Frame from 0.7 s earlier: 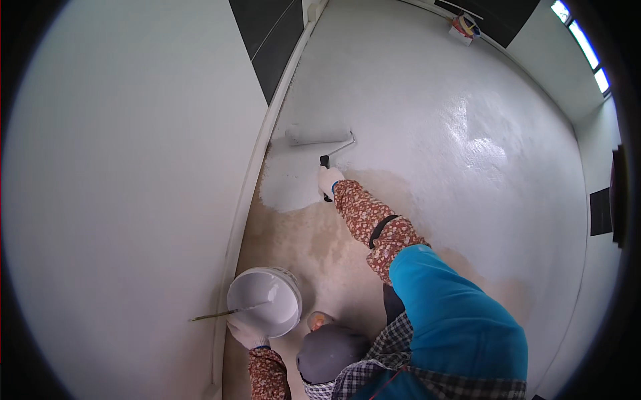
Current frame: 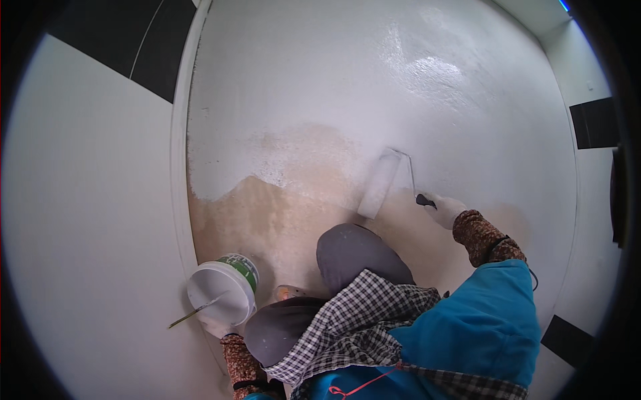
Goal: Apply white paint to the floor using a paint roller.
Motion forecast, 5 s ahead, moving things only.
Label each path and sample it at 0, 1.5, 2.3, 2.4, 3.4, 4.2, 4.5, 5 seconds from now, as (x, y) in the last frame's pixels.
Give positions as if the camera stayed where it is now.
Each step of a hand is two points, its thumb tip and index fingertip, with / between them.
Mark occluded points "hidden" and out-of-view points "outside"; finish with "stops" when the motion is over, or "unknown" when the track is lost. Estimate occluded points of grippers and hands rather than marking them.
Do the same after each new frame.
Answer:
paint roller with black handle: (382, 182) (208, 179) (206, 180) (205, 180) (204, 158) (203, 190) (199, 189) (259, 211)
white paint bucket with stirring stick: (223, 291) (228, 283) (226, 288) (226, 287) (223, 288) (212, 280) (208, 276) (207, 267)
left hand: (209, 310)/(200, 312) (200, 307)/(211, 303) (201, 307)/(215, 304) (201, 307)/(215, 304) (199, 305)/(214, 302) (187, 299)/(201, 295) (185, 295)/(198, 292) (179, 278)/(190, 277)
right hand: (430, 208)/(429, 196) (247, 176)/(264, 160) (244, 179)/(259, 163) (244, 179)/(260, 165) (224, 169)/(227, 170) (233, 196)/(238, 199) (231, 193)/(237, 195) (306, 235)/(313, 235)

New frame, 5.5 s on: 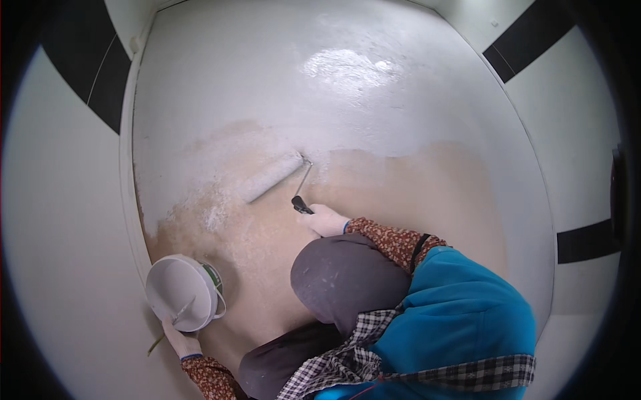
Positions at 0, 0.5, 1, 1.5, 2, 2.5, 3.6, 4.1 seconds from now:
paint roller with black handle: (275, 177) (308, 172) (384, 171) (438, 204) (442, 227) (433, 219) (446, 223) (438, 227)
white paint bucket with stirring stick: (184, 292) (174, 288) (171, 283) (167, 282) (162, 271) (195, 256) (419, 220) (419, 216)
left hand: (165, 316)/(170, 308) (161, 307)/(167, 302) (156, 301)/(160, 297) (153, 301)/(158, 297) (147, 291)/(147, 287) (170, 271)/(165, 264) (419, 207)/(407, 209) (420, 200)/(406, 203)
right hand: (300, 219)/(308, 225) (320, 224)/(324, 234) (363, 217)/(363, 226) (415, 227)/(411, 234) (427, 247)/(423, 255) (422, 245)/(418, 254) (441, 253)/(440, 258) (436, 258)/(435, 263)

